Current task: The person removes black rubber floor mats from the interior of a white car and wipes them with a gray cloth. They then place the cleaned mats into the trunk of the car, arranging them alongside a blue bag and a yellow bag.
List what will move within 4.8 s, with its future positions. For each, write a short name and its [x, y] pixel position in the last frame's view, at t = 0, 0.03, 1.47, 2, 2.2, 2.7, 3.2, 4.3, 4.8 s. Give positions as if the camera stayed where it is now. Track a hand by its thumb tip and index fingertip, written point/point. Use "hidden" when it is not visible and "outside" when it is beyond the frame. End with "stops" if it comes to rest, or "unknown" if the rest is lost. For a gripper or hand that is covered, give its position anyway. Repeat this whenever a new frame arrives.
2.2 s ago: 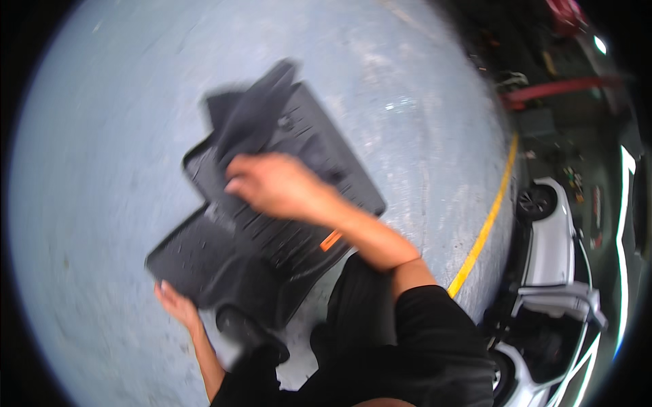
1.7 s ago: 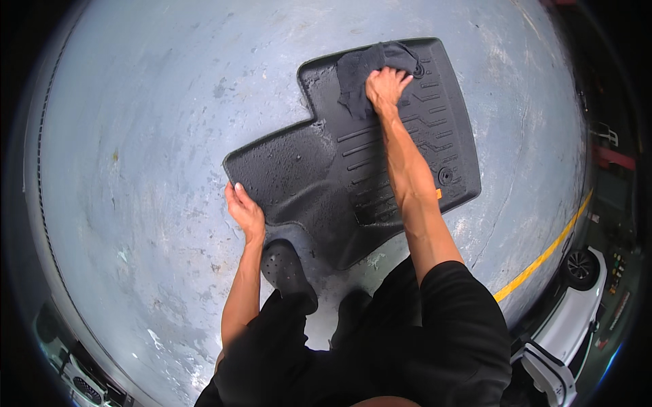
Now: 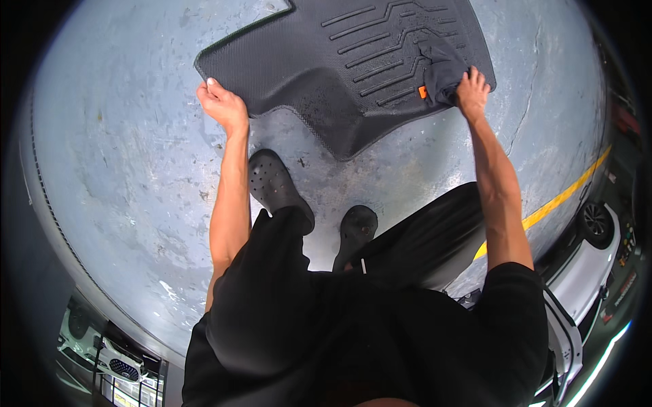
black rubber floor mat: [354, 56] [362, 58] [364, 41] stops
gray cloth: [443, 71] [445, 76] hidden [146, 111] [115, 133] [210, 112] [147, 174] [133, 207] [164, 212]
right hand: [459, 86]/[459, 77] [456, 88]/[459, 79] [165, 79]/outside [117, 127]/[94, 78] [108, 153]/[82, 110] [189, 76]/[194, 78] [153, 183]/[129, 146] [119, 225]/[134, 221] [178, 250]/[181, 246]

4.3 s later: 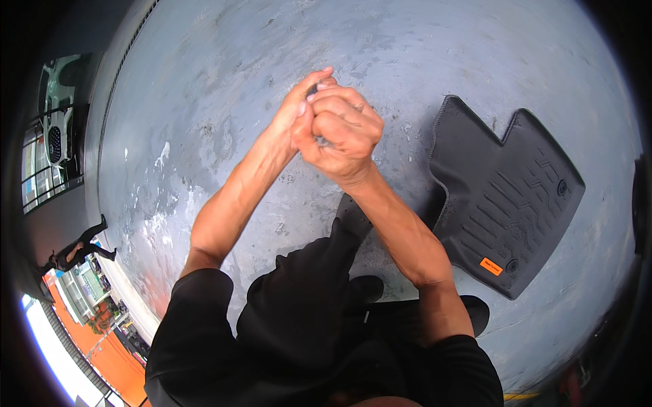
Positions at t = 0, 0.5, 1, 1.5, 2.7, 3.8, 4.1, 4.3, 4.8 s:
gray cloth: [316, 107] [293, 131] [296, 153] [298, 170] [269, 155] [283, 191] [287, 190] [284, 188] [323, 117]
left hand: [327, 67]/[325, 85] [334, 117]/[315, 124] [315, 142]/[301, 161] [316, 132]/[306, 154] [193, 112]/[241, 142] [307, 166]/[288, 179] [309, 165]/[291, 176] [309, 164]/[291, 174] [300, 107]/[315, 100]
right hand: [306, 105]/[321, 124] [261, 166]/[267, 167] [260, 192]/[262, 187] [278, 196]/[280, 192] [309, 121]/[304, 138] [252, 217]/[254, 213] [254, 215]/[256, 212] [252, 214]/[254, 211] [327, 135]/[347, 114]

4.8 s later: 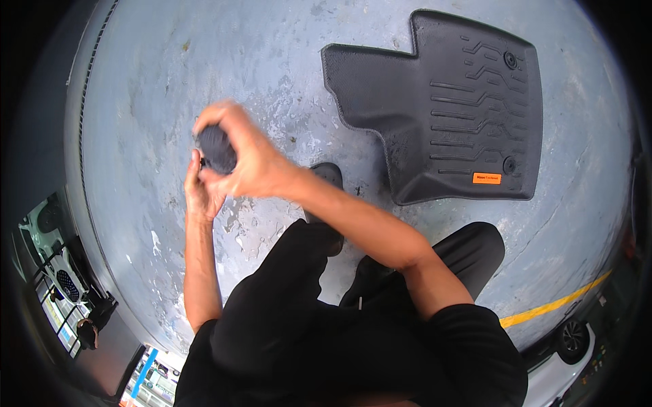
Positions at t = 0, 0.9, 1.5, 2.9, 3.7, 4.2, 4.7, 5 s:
black rubber floor mat: [446, 114] [446, 114] [446, 114] [442, 121] [441, 116] [431, 120] [431, 119] [422, 122]
gray cloth: [216, 149] [424, 44] [527, 172] [393, 120] [416, 147] [460, 140] [460, 150] [483, 176]
right hand: [212, 163]/[211, 138] [477, 74]/[456, 64] [527, 130]/[534, 121] [372, 149]/[375, 123] [399, 164]/[406, 154] [438, 158]/[449, 150] [445, 154]/[464, 149] [471, 175]/[490, 173]

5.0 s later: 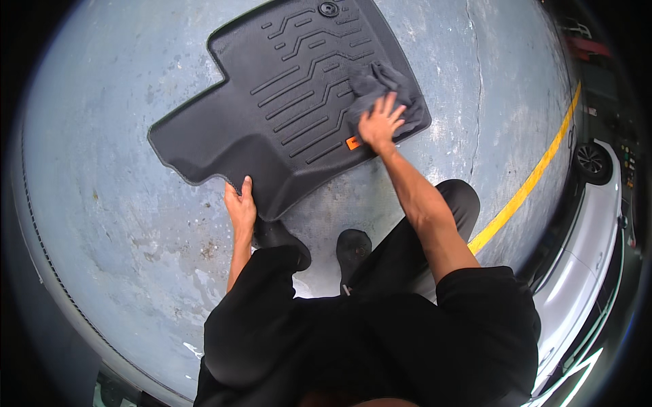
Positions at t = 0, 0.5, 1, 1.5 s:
black rubber floor mat: [290, 107] [278, 103] [272, 99] [264, 103]
gray cloth: [385, 102] [345, 91] [289, 71] [252, 75]
left hand: [246, 178]/[239, 169] [219, 167]/[215, 158] [223, 174]/[218, 166] [234, 182]/[231, 185]
right hand: [373, 110]/[389, 94] [346, 83]/[361, 67] [286, 74]/[295, 52] [241, 82]/[236, 59]

